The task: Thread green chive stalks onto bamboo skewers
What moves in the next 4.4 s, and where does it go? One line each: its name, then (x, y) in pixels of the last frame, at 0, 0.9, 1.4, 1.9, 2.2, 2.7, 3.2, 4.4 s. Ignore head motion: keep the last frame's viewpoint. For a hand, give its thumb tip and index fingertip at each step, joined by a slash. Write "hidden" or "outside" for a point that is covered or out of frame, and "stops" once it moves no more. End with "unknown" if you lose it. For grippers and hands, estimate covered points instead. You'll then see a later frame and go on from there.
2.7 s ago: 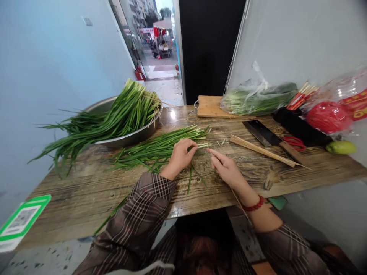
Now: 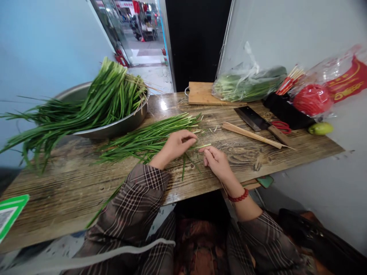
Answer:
green chive stalk: (178, 141) (183, 145) (184, 145) (184, 143) (184, 144) (184, 143) (185, 144) (185, 147)

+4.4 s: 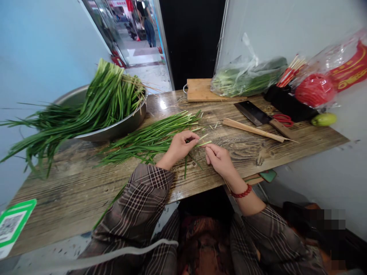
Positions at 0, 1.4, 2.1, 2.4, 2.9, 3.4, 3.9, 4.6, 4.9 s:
green chive stalk: hidden (176, 137) (183, 141) (183, 141) (183, 141) (183, 143) (183, 148) hidden hidden
left hand: (198, 141)/(199, 143) (187, 137)/(188, 133) (194, 138)/(198, 137) (194, 138)/(197, 137) (194, 137)/(197, 137) (195, 139)/(198, 141) (196, 140)/(199, 141) (185, 133)/(187, 132) (187, 134)/(189, 135)

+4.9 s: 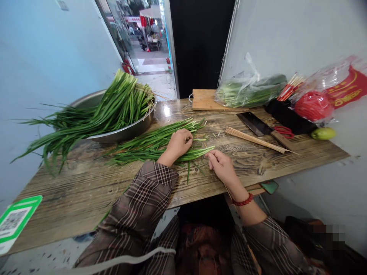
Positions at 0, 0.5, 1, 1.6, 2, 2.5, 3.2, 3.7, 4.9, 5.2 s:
green chive stalk: (182, 141) (188, 145) (187, 145) (187, 145) (188, 145) (188, 152) hidden hidden hidden hidden
green chive stalk: hidden hidden hidden hidden hidden hidden (174, 137) (182, 141) (187, 144) (188, 145)
left hand: (191, 140)/(194, 141) (199, 142)/(200, 144) (198, 142)/(201, 142) (199, 143)/(202, 144) (200, 144)/(202, 145) (200, 146)/(204, 149) (185, 138)/(185, 137) (192, 141)/(195, 139) (199, 142)/(200, 144) (200, 144)/(201, 144)

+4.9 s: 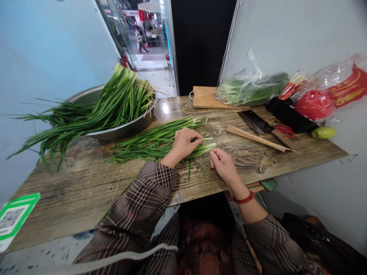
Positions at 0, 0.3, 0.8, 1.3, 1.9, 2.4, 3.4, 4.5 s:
small chive leaf scrap: hidden hidden hidden hidden hidden (202, 134) (183, 123) hidden
left hand: (201, 140)/(202, 141) (202, 142)/(202, 142) (201, 139)/(205, 140) (172, 123)/(176, 112) (182, 132)/(187, 128) (201, 137)/(202, 136) (186, 123)/(187, 126) (198, 137)/(199, 137)

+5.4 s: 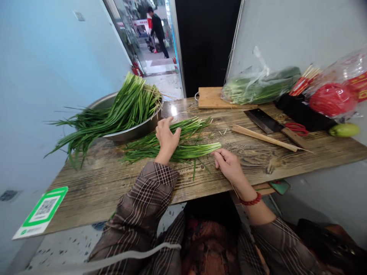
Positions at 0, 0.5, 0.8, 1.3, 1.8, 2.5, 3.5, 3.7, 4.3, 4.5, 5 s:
thin bamboo skewer: (236, 190) (235, 190) (235, 190) (234, 189) (235, 189) (236, 191) (245, 180) (247, 187) (242, 184) (240, 183) (235, 185)
skewered bunch of green chives: (188, 152) (192, 153) (192, 151) (194, 153) (194, 153) (192, 153) (189, 153) (190, 155) (194, 151) (193, 151) (198, 155)
green chive stalk: hidden (183, 139) (188, 138) (192, 142) (192, 143) (187, 138) hidden hidden hidden hidden hidden
green chive stalk: hidden hidden hidden hidden hidden hidden hidden hidden (184, 136) (186, 137) (199, 146)
left hand: (181, 130)/(176, 121) (195, 140)/(195, 142) (200, 137)/(201, 137) (207, 140)/(209, 141) (207, 142)/(208, 143) (200, 138)/(201, 141) (185, 141)/(183, 131) (185, 133)/(186, 129) (198, 132)/(199, 134) (200, 135)/(200, 135) (212, 144)/(214, 144)
right hand: (215, 153)/(211, 156) (215, 154)/(211, 157) (215, 153)/(211, 156) (215, 153)/(211, 156) (215, 153)/(211, 156) (215, 154)/(212, 158) (221, 152)/(220, 158) (223, 157)/(219, 161) (221, 149)/(219, 145) (218, 149)/(218, 144) (218, 150)/(216, 147)

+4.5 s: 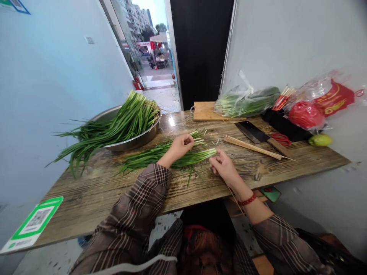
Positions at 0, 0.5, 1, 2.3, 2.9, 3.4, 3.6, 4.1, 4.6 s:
thin bamboo skewer: (230, 189) (225, 191) (227, 195) stops
skewered bunch of green chives: (187, 160) (192, 164) (194, 165) (189, 165) (192, 165) stops
green chive stalk: (181, 147) (193, 155) (193, 157) (191, 162) hidden hidden hidden hidden hidden
green chive stalk: hidden hidden hidden (184, 150) (192, 154) (193, 157) (193, 157) (193, 157) (193, 164)
left hand: (194, 145)/(194, 145) (204, 153)/(206, 153) (204, 154)/(206, 155) (191, 149)/(193, 147) (199, 152)/(203, 151) (202, 154)/(206, 155) (202, 155)/(206, 156) (202, 156)/(207, 156) (203, 159)/(209, 162)

